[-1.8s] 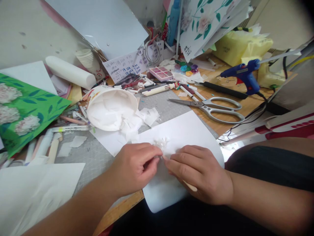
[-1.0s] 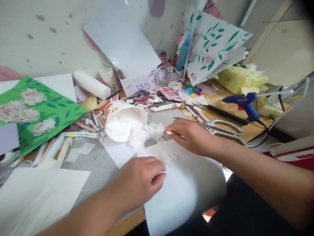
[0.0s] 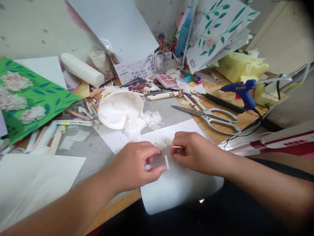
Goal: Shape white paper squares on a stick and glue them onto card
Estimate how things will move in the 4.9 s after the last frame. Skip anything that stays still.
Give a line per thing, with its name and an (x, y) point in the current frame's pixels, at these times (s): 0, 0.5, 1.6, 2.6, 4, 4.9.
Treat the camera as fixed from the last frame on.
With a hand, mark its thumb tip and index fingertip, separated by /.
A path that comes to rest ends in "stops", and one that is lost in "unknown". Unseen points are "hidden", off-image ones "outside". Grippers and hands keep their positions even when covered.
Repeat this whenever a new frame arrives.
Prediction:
pointed wooden stick with green marks: (178, 147) (193, 154) (197, 179) (188, 185) (194, 176) (158, 116)
left hand: (160, 165)/(159, 159) (158, 154)/(157, 161) (158, 155)/(156, 162) (158, 155)/(158, 156) (158, 159)/(165, 159) (155, 160)/(165, 161)
right hand: (179, 154)/(178, 160) (187, 146)/(183, 157) (183, 170)/(174, 164) (174, 174)/(169, 166) (183, 171)/(175, 167) (159, 125)/(159, 127)

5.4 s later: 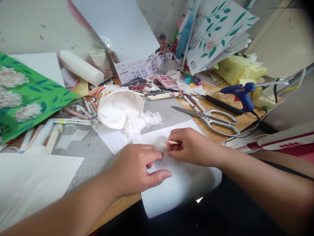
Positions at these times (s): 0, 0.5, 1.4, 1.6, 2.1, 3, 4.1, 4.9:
pointed wooden stick with green marks: (174, 142) (198, 151) (196, 175) (192, 175) (177, 182) (206, 134) (184, 139) (209, 134)
left hand: (166, 170)/(155, 169) (159, 155)/(159, 164) (156, 152)/(159, 157) (156, 151)/(157, 158) (156, 155)/(159, 154) (156, 158)/(162, 160) (161, 151)/(161, 146) (163, 149)/(157, 156)
right hand: (174, 152)/(175, 156) (196, 146)/(186, 151) (180, 169)/(173, 164) (178, 168)/(172, 163) (174, 169)/(169, 174) (194, 134)/(189, 143) (180, 159)/(182, 158) (198, 127)/(191, 141)

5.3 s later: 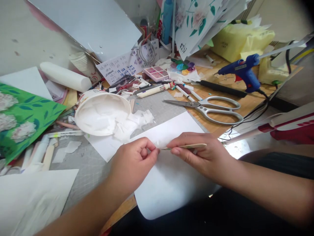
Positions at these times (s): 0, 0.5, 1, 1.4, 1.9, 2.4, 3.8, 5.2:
pointed wooden stick with green marks: (185, 147) (181, 147) (178, 140) (177, 147) (178, 144) (177, 140) (152, 107) (165, 130)
white paper square: hidden hidden hidden hidden hidden hidden (139, 118) (157, 145)
left hand: (156, 151)/(152, 156) (147, 153)/(150, 154) (149, 160)/(155, 159) (148, 163)/(156, 167) (148, 164)/(158, 163) (149, 165)/(159, 154) (150, 168)/(162, 161) (150, 168)/(157, 170)
right hand: (174, 151)/(168, 152) (168, 148)/(164, 152) (167, 142)/(166, 148) (167, 150)/(161, 153) (166, 146)/(162, 149) (165, 144)/(162, 146) (144, 119)/(146, 122) (164, 142)/(164, 144)

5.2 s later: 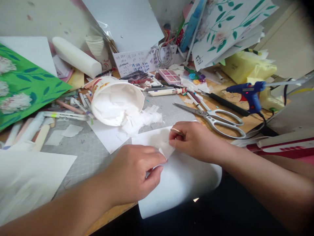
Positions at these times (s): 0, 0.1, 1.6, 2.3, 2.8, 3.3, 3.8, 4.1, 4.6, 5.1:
pointed wooden stick with green marks: (177, 131) (180, 129) (169, 151) (257, 167) (246, 169) (256, 140) (287, 153) (270, 147) (211, 128) hidden
white card with paper flower: (176, 170) (176, 170) (176, 170) (176, 170) (187, 181) (204, 175) (230, 182) (222, 176) (182, 169) (187, 154)
white paper bowl: (117, 101) (117, 101) (117, 101) (117, 101) (117, 101) (119, 102) (106, 87) stops
pile of white paper squares: (141, 120) (141, 120) (141, 120) (141, 120) (141, 120) (141, 120) (147, 116) (141, 115) (128, 108) (128, 108)
plain pale wooden stick: (162, 153) hidden hidden (129, 123) hidden hidden hidden hidden (140, 96) (140, 96)
white paper square: (166, 144) (167, 145) (156, 148) hidden hidden hidden hidden hidden hidden hidden
left hand: (158, 165)/(163, 169) (158, 165)/(163, 168) (149, 146)/(155, 148) (147, 144)/(151, 144) (155, 171)/(161, 172) (116, 112)/(95, 76) (139, 125)/(152, 122) (130, 116)/(138, 112) (123, 101)/(132, 97) (211, 130)/(213, 141)
right hand: (173, 142)/(173, 145) (172, 135)/(171, 140) (162, 151)/(162, 157) (234, 158)/(223, 147) (222, 162)/(227, 161) (233, 140)/(232, 136) (257, 147)/(254, 149) (242, 142)/(241, 144) (206, 131)/(201, 127) (211, 163)/(195, 159)

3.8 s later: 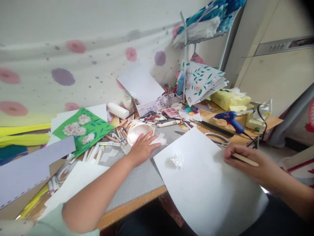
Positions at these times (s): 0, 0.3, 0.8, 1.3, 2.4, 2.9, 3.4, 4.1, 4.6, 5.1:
pointed wooden stick with green marks: (244, 159) (233, 156) (199, 146) hidden (193, 154) (206, 166) (228, 194) (201, 161) (207, 163) (205, 169)
white card with paper flower: (209, 180) (203, 177) (181, 176) (179, 160) stops
black utility knife: (217, 129) (217, 129) (217, 129) (217, 129) (215, 167) (221, 179) (271, 141) (219, 175) (222, 175) (242, 155)
pile of white paper squares: (157, 141) (154, 140) (146, 137) stops
left hand: (153, 147)/(161, 145) (147, 142)/(152, 139) (144, 133)/(148, 130) (189, 146)/(194, 153) (193, 158)/(197, 169) (205, 170)/(204, 183) (223, 189)/(218, 214) (202, 168)/(204, 177) (208, 170)/(204, 185) (205, 172)/(206, 186)
right hand: (224, 156)/(228, 160) (214, 153)/(218, 157) (196, 149)/(193, 146) (197, 169)/(186, 167) (211, 170)/(207, 163) (223, 185)/(219, 174) (256, 148)/(255, 153) (216, 178)/(217, 175) (219, 181)/(221, 172) (234, 160)/(238, 162)

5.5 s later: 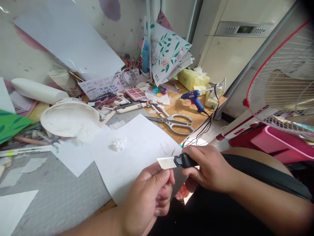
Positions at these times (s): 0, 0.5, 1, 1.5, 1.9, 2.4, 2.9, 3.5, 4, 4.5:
pointed wooden stick with green marks: (172, 155) (180, 177) (169, 153) (165, 151) (166, 153) (165, 162) (162, 158) (165, 168) (161, 167) (157, 166)
black utility knife: (185, 161) (218, 116) (186, 159) (182, 158) (184, 158) (187, 156) (185, 153) (192, 132) (180, 109) (183, 111)
left hand: (171, 166)/(169, 183) (178, 175)/(176, 196) (166, 163)/(170, 176) (162, 162)/(167, 172) (165, 163)/(168, 177) (168, 164)/(170, 180) (168, 162)/(168, 180) (166, 159)/(177, 155) (174, 169)/(178, 184) (150, 145)/(151, 154)
right hand: (185, 173)/(182, 158) (204, 130)/(204, 135) (184, 170)/(183, 159) (179, 168)/(184, 159) (182, 170)/(185, 159) (185, 162)/(188, 154) (184, 151)/(190, 149) (188, 134)/(192, 135) (180, 113)/(180, 108) (161, 130)/(148, 129)

